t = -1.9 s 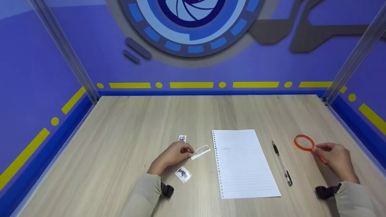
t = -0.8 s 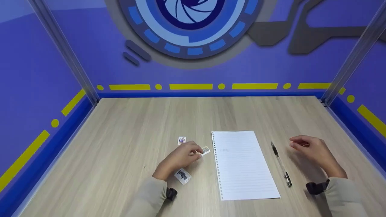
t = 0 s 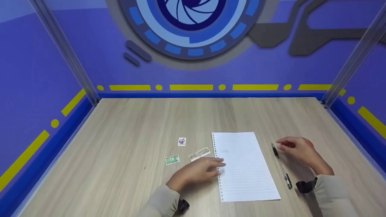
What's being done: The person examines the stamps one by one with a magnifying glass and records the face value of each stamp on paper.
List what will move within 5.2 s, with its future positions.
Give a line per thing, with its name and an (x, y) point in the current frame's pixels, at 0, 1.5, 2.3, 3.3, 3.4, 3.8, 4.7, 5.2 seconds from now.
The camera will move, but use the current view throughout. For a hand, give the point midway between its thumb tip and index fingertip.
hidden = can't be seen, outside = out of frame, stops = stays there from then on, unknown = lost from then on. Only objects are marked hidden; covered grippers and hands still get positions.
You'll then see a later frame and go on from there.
clear pen with black grip and cap: (282, 166) (281, 166) (274, 166) (273, 162) (273, 162) (272, 158) (272, 123) (277, 129)
right hand: (279, 146) (276, 152) (274, 154) (278, 157) (278, 157) (277, 156) (275, 141) (262, 143)

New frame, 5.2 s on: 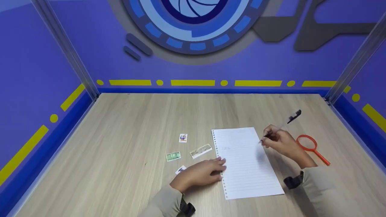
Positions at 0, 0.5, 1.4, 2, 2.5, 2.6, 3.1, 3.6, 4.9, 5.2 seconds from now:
clear pen with black grip and cap: (280, 127) (270, 136) (250, 142) (250, 141) (247, 142) (247, 142) (248, 144) stops
right hand: (265, 141) (248, 140) (232, 150) (234, 148) (232, 150) (232, 151) stops

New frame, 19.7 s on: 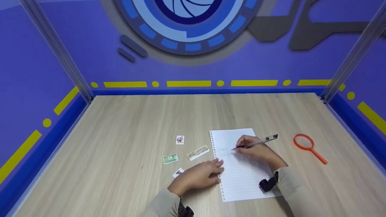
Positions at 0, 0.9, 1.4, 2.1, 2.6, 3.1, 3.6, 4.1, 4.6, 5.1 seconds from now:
clear pen with black grip and cap: (255, 143) (263, 142) (271, 141) (282, 140) (289, 141) (293, 141) (293, 144) (293, 148) (292, 151) (290, 155)
right hand: (238, 151) (245, 147) (253, 145) (264, 144) (269, 144) (274, 145) (276, 147) stops

